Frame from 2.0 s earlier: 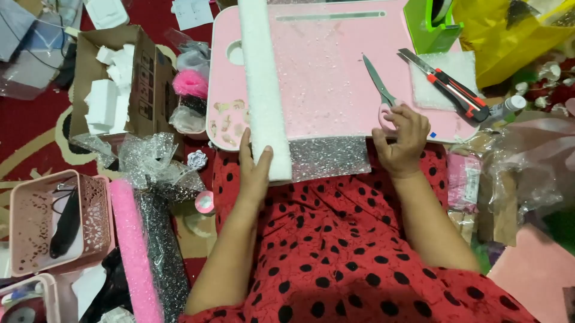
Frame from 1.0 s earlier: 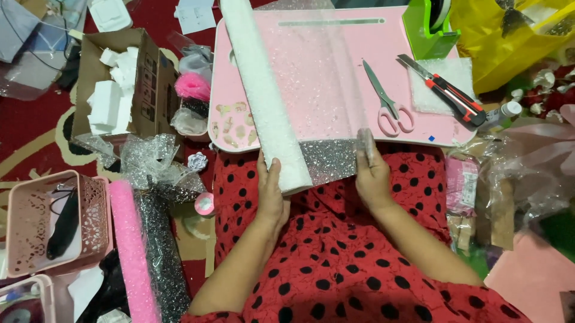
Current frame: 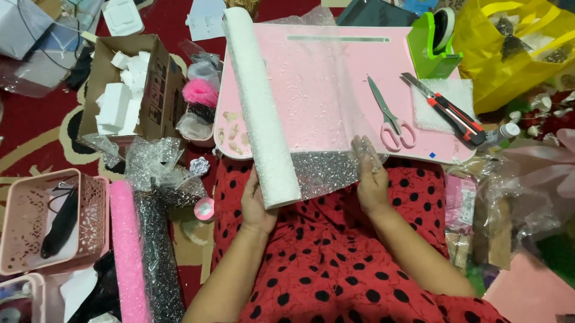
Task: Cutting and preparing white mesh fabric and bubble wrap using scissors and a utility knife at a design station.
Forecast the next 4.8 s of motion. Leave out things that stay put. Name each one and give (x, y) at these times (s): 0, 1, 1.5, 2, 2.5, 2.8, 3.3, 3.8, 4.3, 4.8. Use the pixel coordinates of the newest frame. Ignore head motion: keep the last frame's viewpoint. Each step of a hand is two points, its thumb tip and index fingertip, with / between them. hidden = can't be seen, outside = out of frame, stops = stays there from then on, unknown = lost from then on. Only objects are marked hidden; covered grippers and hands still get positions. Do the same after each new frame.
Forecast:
roll of white glitter mesh: (258, 105) (255, 94) (257, 93) (254, 91) (253, 90) (252, 93) (249, 94) (249, 94) (253, 87) (254, 87)
left hand: (257, 173)/(262, 159) (311, 91)/(304, 71) (314, 81)/(300, 66) (309, 86)/(300, 71) (309, 87)/(300, 71) (309, 87)/(303, 68) (304, 80)/(299, 63) (303, 83)/(297, 65) (302, 58)/(288, 46) (307, 57)/(289, 45)
right hand: (365, 154)/(357, 139) (323, 185)/(307, 165) (325, 184)/(312, 167) (322, 187)/(309, 170) (315, 192)/(306, 177) (333, 161)/(337, 147) (307, 151)/(307, 121) (301, 153)/(311, 123) (307, 149)/(313, 124) (323, 132)/(325, 120)

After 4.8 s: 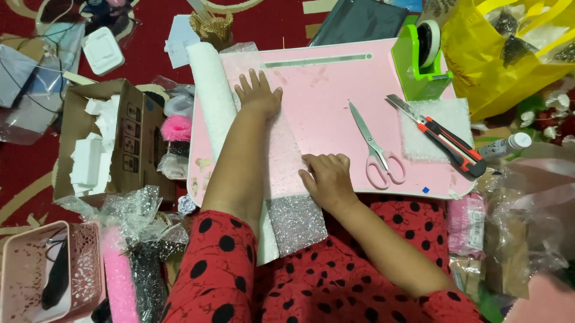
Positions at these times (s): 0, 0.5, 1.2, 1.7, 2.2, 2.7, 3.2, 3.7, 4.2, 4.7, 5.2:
roll of white glitter mesh: (223, 130) (226, 132) (220, 126) (213, 126) (213, 128) (214, 126) (209, 123) (213, 124) stops
left hand: (279, 88)/(260, 76) (271, 84)/(263, 78) (271, 82)/(270, 71) (268, 91)/(261, 74) (273, 81)/(260, 63) (268, 82)/(251, 67) (252, 82)/(236, 65) (256, 93)/(246, 85) (260, 86)/(248, 70) (268, 87)/(259, 70) (269, 87)/(260, 70)
right hand: (301, 173)/(302, 160) (307, 170)/(303, 157) (307, 171)/(300, 163) (305, 173)/(296, 168) (272, 218)/(274, 190) (300, 239)/(285, 226) (309, 227)/(293, 221) (304, 228)/(290, 221) (302, 230)/(289, 223) (300, 231)/(287, 222) (292, 260)/(281, 223)

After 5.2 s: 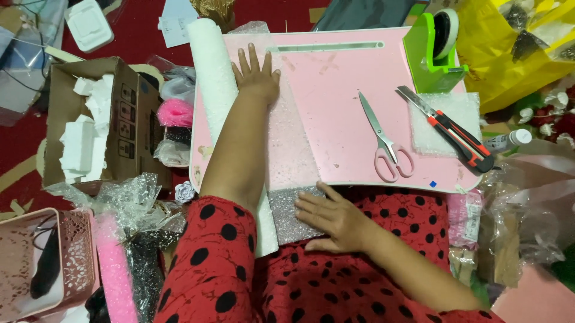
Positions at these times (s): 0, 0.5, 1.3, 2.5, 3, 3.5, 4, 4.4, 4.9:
roll of white glitter mesh: (220, 109) (225, 116) (226, 112) (241, 160) (233, 145) (237, 130) (228, 125) (232, 127) (227, 117)
left hand: (276, 70)/(267, 51) (274, 66)/(266, 52) (270, 57)/(265, 48) (272, 82)/(266, 53) (249, 215)/(202, 194) (262, 232)/(227, 206) (226, 217)/(229, 202) (200, 222)/(191, 194) (155, 201)/(164, 173)
right hand: (303, 250)/(292, 213) (274, 151)/(289, 114) (271, 68)/(265, 53) (294, 164)/(293, 139) (290, 165)/(293, 142) (292, 161)/(296, 137) (290, 160)/(299, 137) (306, 154)/(289, 134) (305, 138)/(295, 133)

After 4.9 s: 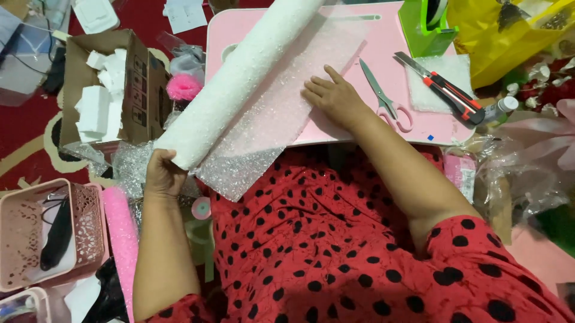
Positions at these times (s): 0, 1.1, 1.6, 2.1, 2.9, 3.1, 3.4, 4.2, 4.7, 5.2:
roll of white glitter mesh: (238, 79) (268, 67) (265, 67) (264, 65) (265, 66) (265, 66) (264, 67) (269, 67) stops
left hand: (172, 150)/(179, 128) (204, 162)/(204, 173) (194, 149)/(198, 155) (189, 153)/(193, 153) (192, 157)/(197, 159) (193, 157)/(196, 158) (195, 158)/(200, 161) (202, 156)/(204, 164) (202, 157)/(202, 165) (198, 148)/(165, 133)
right hand: (313, 97)/(303, 91) (385, 46)/(392, 36) (380, 46)/(382, 38) (386, 48)/(371, 41) (374, 58)/(362, 57) (378, 56)/(366, 51) (373, 57)/(363, 57) (277, 161)/(273, 120) (329, 106)/(350, 81) (337, 102)/(358, 74)

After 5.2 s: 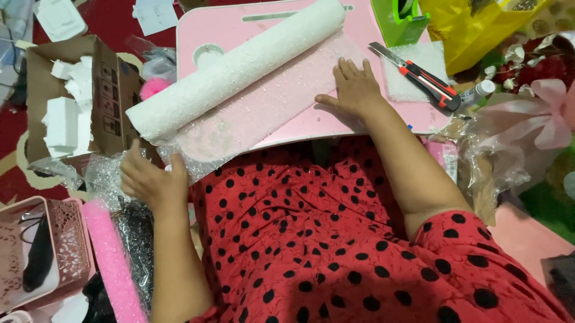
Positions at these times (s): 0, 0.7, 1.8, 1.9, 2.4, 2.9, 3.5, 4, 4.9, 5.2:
roll of white glitter mesh: (241, 69) (248, 67) (224, 66) (222, 65) (237, 91) stops
pink-handled scissors: (334, 88) (334, 88) (334, 88) (334, 88) (334, 88) (334, 88) (334, 88) (334, 88) (363, 101) (370, 129)
left hand: (174, 155)/(136, 143) (217, 124)/(191, 86) (251, 103)/(222, 77) (255, 106)/(228, 80) (320, 172)/(323, 174) (296, 145)/(297, 157) (285, 156)/(284, 165) (292, 148)/(295, 158) (309, 134)/(308, 136) (306, 136)/(310, 143)
right hand: (315, 97)/(335, 67) (302, 82)/(316, 57) (273, 137)/(287, 107) (273, 141)/(287, 107) (344, 100)/(350, 81) (334, 133)/(340, 110) (309, 148)/(298, 136) (307, 149)/(297, 137) (364, 110)/(383, 119) (366, 136)/(369, 134)

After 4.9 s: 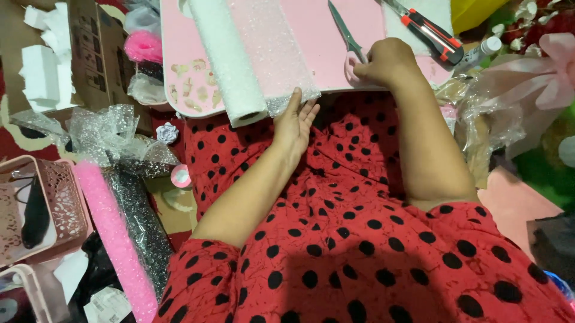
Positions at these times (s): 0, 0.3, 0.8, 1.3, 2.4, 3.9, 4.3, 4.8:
pink-handled scissors: (352, 47) (357, 73) (334, 97) (336, 107) (365, 138) (328, 117) (319, 118) (312, 116)
left hand: (299, 90)/(299, 95) (296, 93)/(301, 102) (295, 89)/(305, 104) (304, 90)/(306, 102) (300, 90)/(306, 100) (299, 103)/(312, 115) (299, 108)/(307, 117) (302, 111)/(307, 128)
right hand: (358, 66)/(377, 76) (358, 93)/(361, 91) (335, 118)/(349, 108) (339, 128)/(344, 120) (391, 144)/(342, 169) (356, 117)/(317, 141) (344, 118)/(314, 141) (342, 110)/(307, 133)

